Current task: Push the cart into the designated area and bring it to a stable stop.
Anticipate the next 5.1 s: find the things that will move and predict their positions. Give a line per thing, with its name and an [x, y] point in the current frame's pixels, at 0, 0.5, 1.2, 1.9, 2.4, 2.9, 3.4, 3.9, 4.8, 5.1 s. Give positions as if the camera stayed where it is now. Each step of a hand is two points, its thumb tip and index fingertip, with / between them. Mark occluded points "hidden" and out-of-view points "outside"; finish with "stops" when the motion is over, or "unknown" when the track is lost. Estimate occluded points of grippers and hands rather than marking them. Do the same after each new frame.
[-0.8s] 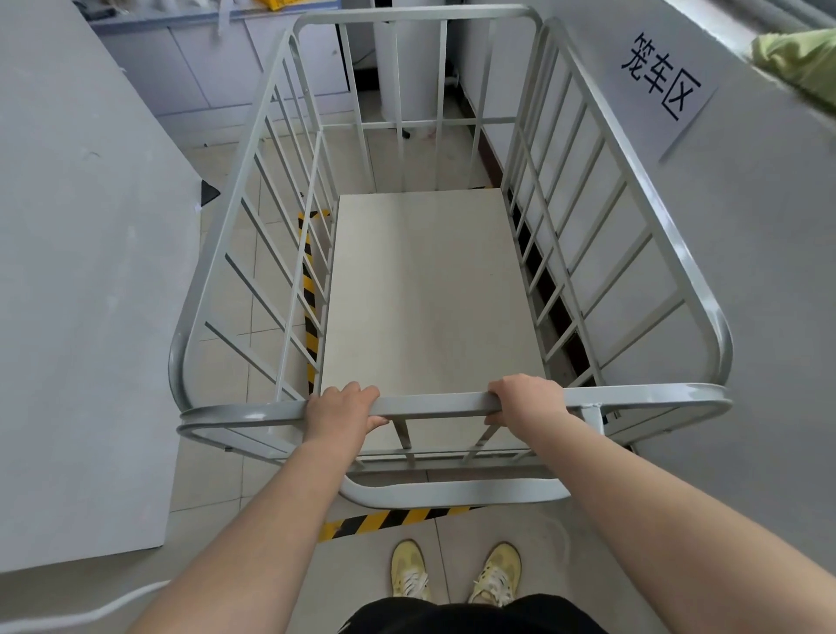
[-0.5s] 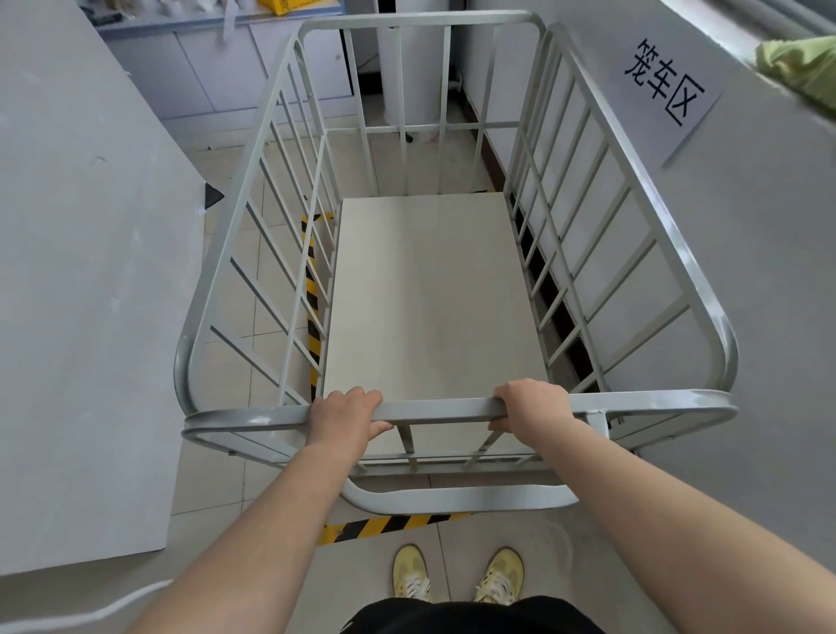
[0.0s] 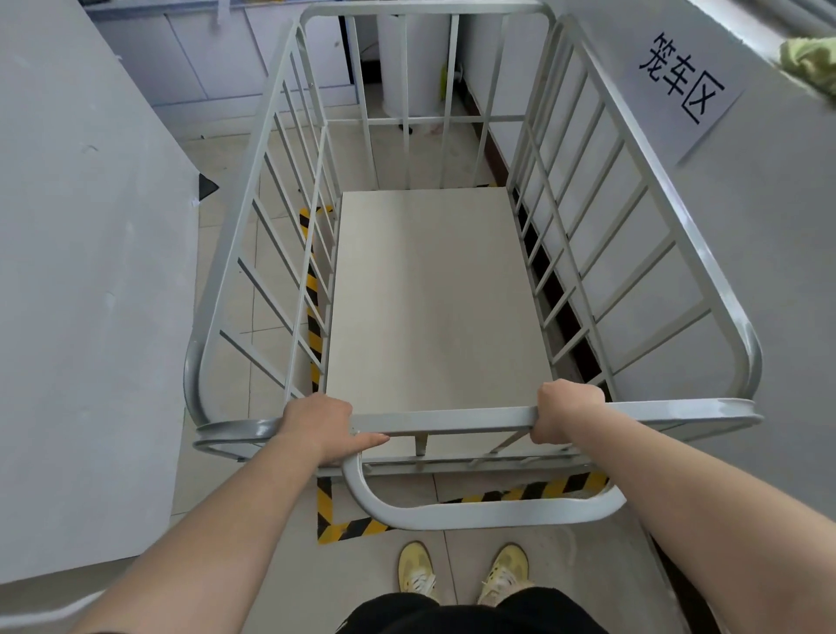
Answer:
white metal cage cart: [435, 301] [428, 316] [450, 336] [462, 311] [467, 296] [483, 304] [472, 310] [465, 317] [497, 316] [508, 309]
left hand: [388, 431]/[343, 423] [377, 461]/[323, 450] [409, 491]/[353, 482] [434, 463]/[382, 455] [446, 436]/[394, 433] [459, 449]/[405, 446] [380, 440]/[331, 472] [369, 458]/[324, 487] [391, 450]/[351, 483] [413, 443]/[374, 476]
right hand: [534, 427]/[544, 416] [550, 455]/[555, 447] [581, 474]/[586, 468] [596, 449]/[596, 438] [598, 421]/[598, 412] [614, 429]/[621, 423] [606, 426]/[608, 423] [611, 449]/[608, 445] [628, 434]/[620, 431] [646, 419]/[640, 417]

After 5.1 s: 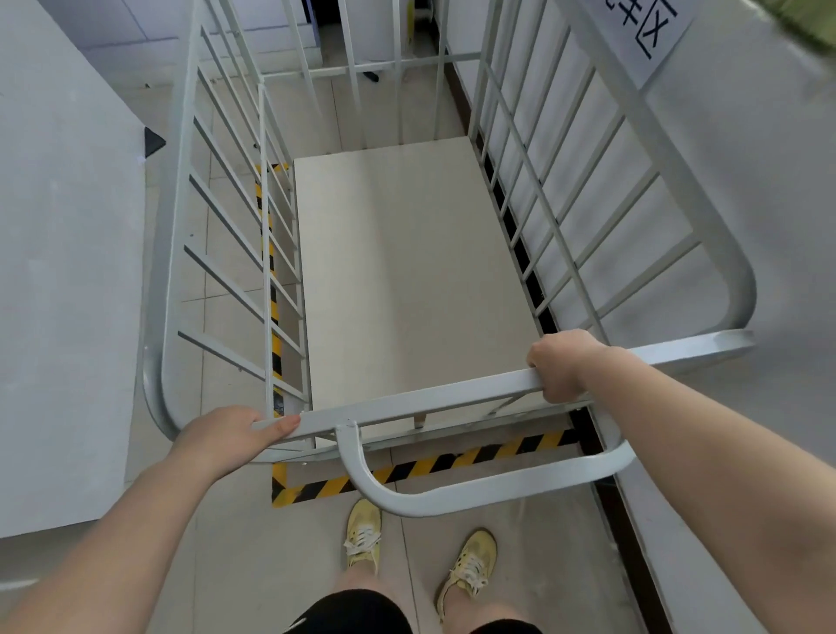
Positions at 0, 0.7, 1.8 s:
white metal cage cart: [405, 267] [435, 293] [458, 379]
left hand: [297, 411]/[252, 447] [355, 411]/[333, 396] [469, 525]/[455, 490]
right hand: [550, 383]/[544, 381] [552, 384]/[545, 372] [574, 512]/[551, 460]

